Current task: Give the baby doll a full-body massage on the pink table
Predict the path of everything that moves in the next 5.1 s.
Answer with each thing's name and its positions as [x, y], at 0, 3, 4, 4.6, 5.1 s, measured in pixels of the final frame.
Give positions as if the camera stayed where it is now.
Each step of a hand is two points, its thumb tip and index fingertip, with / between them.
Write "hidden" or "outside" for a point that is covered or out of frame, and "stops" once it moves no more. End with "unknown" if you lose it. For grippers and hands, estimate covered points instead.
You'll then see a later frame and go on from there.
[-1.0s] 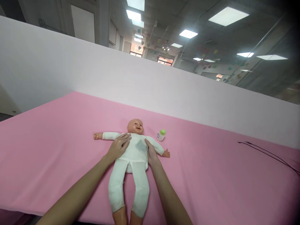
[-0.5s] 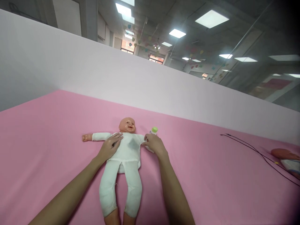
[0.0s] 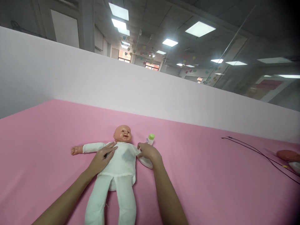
baby doll in white outfit: [120, 164] [112, 158] [120, 164] stops
left hand: [114, 151]/[118, 147] [121, 122]/[135, 120] unknown
right hand: [139, 156]/[138, 150] [127, 129]/[132, 115] [125, 127]/[124, 128] stops

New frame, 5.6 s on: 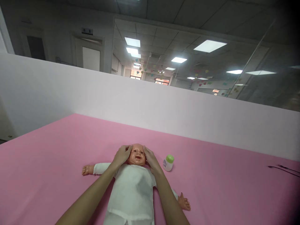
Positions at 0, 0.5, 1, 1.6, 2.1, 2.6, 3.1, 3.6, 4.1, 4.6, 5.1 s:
left hand: [134, 145]/[134, 152] [135, 163]/[137, 152] [136, 152]/[135, 154] [136, 156]/[136, 153] [131, 150]/[135, 151] [115, 175]/[115, 169] [101, 169]/[97, 168] [102, 157]/[101, 158] [119, 179]/[122, 171] [107, 161]/[108, 160] [113, 174]/[121, 170]
right hand: [143, 146]/[138, 149] [141, 163]/[140, 145] [142, 154]/[141, 145] [141, 161]/[141, 144] [142, 151]/[141, 144] [152, 182]/[153, 176] [176, 203]/[178, 196] [178, 180]/[178, 167] [155, 182]/[156, 171] [163, 178]/[162, 172] [151, 195]/[147, 183]

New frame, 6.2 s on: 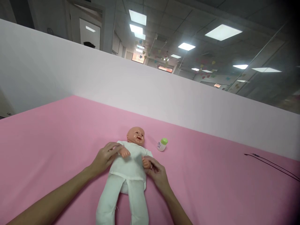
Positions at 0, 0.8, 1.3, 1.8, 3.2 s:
left hand: [117, 151]/[123, 147] [118, 154]/[126, 153] [114, 144]/[113, 138] [114, 144]/[117, 141] [118, 152]/[123, 149]
right hand: [145, 168]/[145, 158] [142, 172]/[139, 165] [163, 156]/[160, 151] [156, 158]/[154, 153] [146, 173]/[146, 161]

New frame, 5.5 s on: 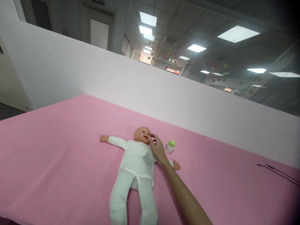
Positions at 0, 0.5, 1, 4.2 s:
right hand: [150, 137]/[150, 134] [151, 137]/[149, 142] [151, 147]/[152, 152] [175, 147]/[171, 144]

